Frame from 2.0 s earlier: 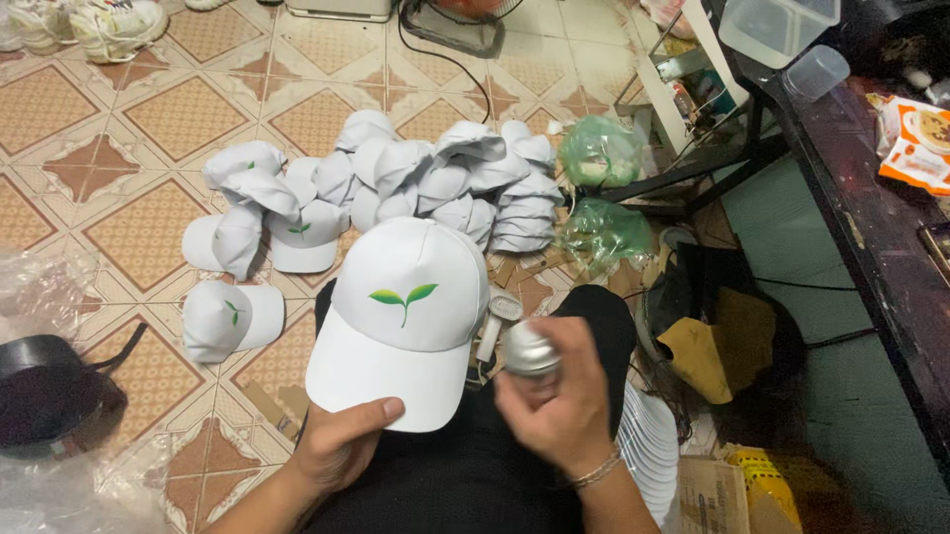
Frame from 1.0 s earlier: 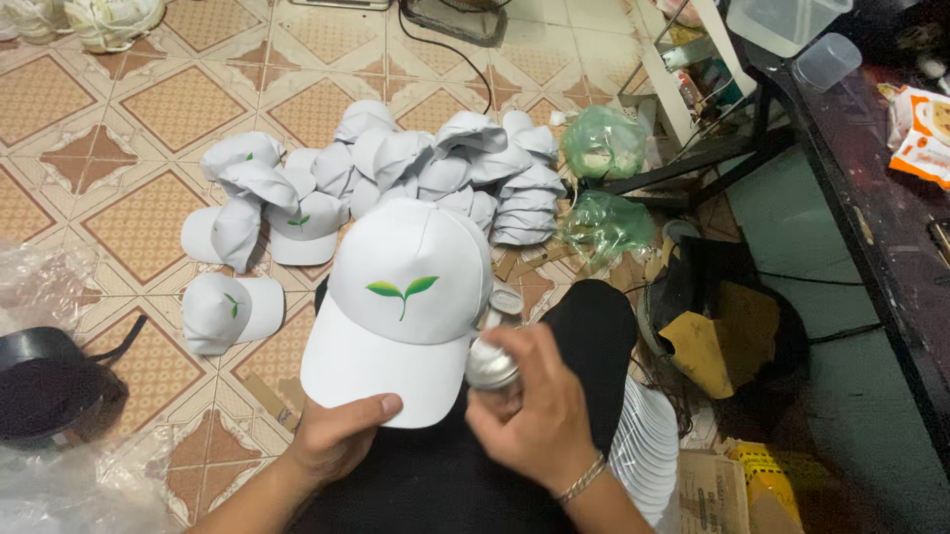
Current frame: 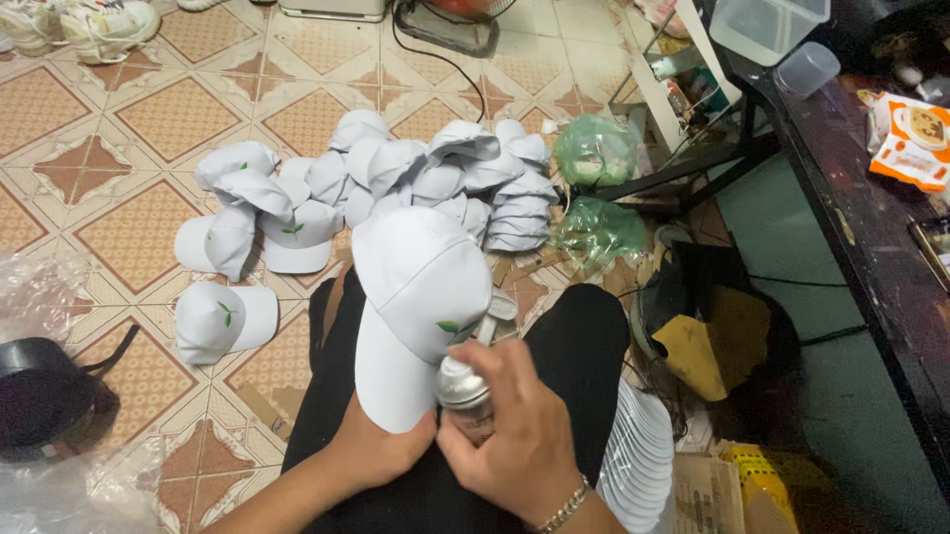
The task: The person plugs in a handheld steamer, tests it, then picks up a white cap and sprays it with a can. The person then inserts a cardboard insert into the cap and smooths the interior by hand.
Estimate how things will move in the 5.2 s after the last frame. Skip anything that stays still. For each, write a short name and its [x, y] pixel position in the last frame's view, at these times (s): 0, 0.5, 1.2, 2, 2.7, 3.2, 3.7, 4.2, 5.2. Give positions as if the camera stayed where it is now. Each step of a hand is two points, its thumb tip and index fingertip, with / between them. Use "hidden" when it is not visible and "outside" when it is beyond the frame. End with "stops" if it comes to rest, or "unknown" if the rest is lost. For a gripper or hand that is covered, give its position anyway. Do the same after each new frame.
white cap with green sprout logo: [416, 309] [417, 321] [473, 353] [508, 412] [521, 387] [636, 287] [445, 147] [371, 133] [481, 309]
silver spray can: [465, 393] [507, 384] [594, 454] hidden hidden hidden hidden hidden hidden
watermelon plush and cloth bundle: hidden hidden [428, 316] [486, 341] [319, 408] [207, 390] hidden hidden [266, 363]
left hand: [429, 412]/[434, 394] [411, 420]/[399, 324] outside/[467, 357] [523, 412]/[524, 350] [339, 344]/[334, 308] [174, 325]/[158, 339] [430, 179]/[431, 189] [365, 152]/[368, 166] [424, 341]/[427, 357]
right hand: [448, 415]/[464, 349] [491, 405]/[510, 343] [573, 451]/[607, 438] [519, 452]/[536, 427] [569, 418]/[580, 403] [657, 343]/[665, 321] [471, 219]/[468, 209] [411, 299]/[421, 300] [600, 291]/[599, 281]

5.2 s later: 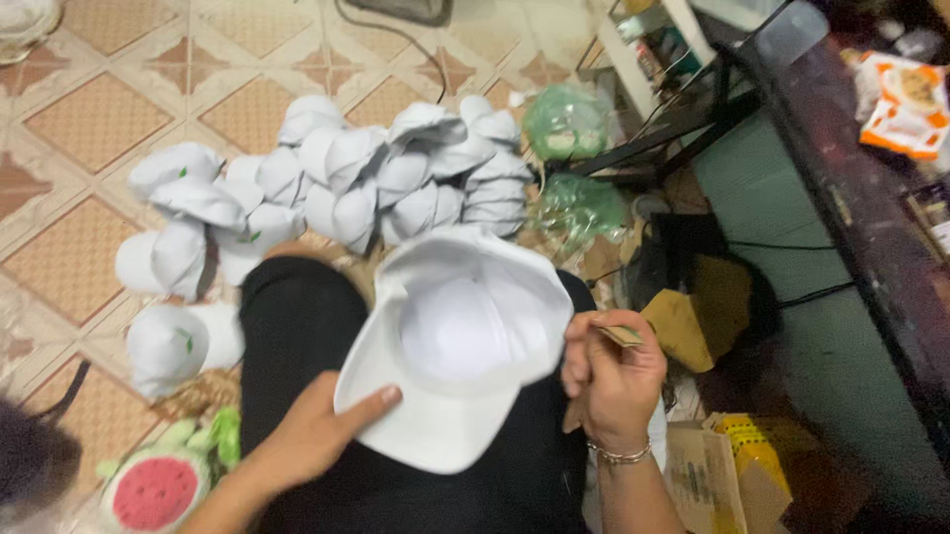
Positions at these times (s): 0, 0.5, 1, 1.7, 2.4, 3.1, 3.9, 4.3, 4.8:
white cap with green sprout logo: [453, 344] [441, 390] [445, 385] [453, 385] [431, 392] [458, 370] [443, 386] [438, 398] [445, 385]
brown cardboard strip: [603, 356] [448, 364] [426, 355] [442, 367] [417, 409] [451, 387] hidden hidden hidden
left hand: [391, 391]/[398, 402] [405, 445]/[406, 451] [407, 439]/[379, 382] [401, 404]/[403, 387] [392, 395]/[356, 347] [407, 368]/[399, 349] [379, 373]/[417, 348] [405, 416]/[424, 388] [444, 401]/[433, 347]
right hand: [583, 326]/[581, 316] [447, 368]/[436, 335] [447, 377]/[429, 341] [459, 378]/[455, 369] [424, 453]/[426, 415] [492, 383]/[504, 360] [534, 386]/[482, 358] [494, 421]/[475, 372] [447, 431]/[470, 355]

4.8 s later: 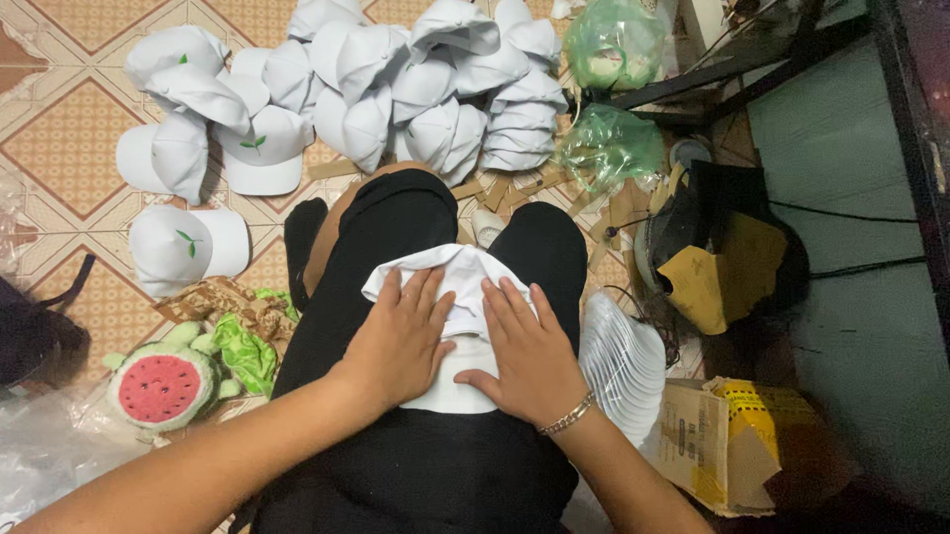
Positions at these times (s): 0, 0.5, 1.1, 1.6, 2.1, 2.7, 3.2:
white cap with green sprout logo: [460, 323] [461, 314] [462, 330] [463, 331] [457, 331] [460, 327] [440, 297]
left hand: [457, 340]/[451, 282] [455, 332]/[447, 286] [453, 337]/[446, 294] [439, 285]/[438, 257] [436, 261]/[418, 256] [428, 333]/[416, 315] [474, 406]/[441, 283]
right hand: [459, 371]/[490, 295] [464, 351]/[473, 312] [471, 356]/[472, 328] [509, 295]/[524, 270] [495, 274]/[507, 265] [509, 310]/[556, 265] [499, 370]/[512, 312]

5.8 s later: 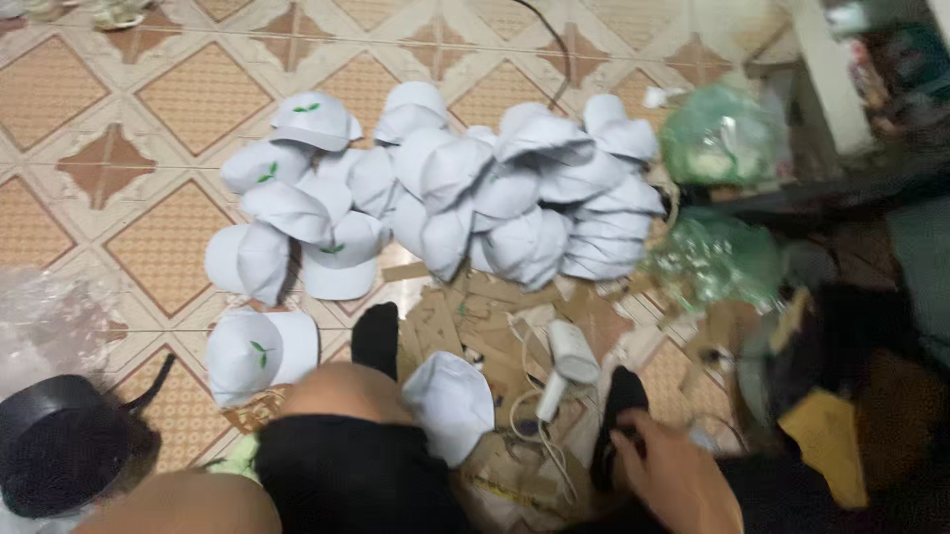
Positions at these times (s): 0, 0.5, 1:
right hand: [618, 435]/[628, 418] [650, 471]/[662, 463] [540, 479]/[544, 474]

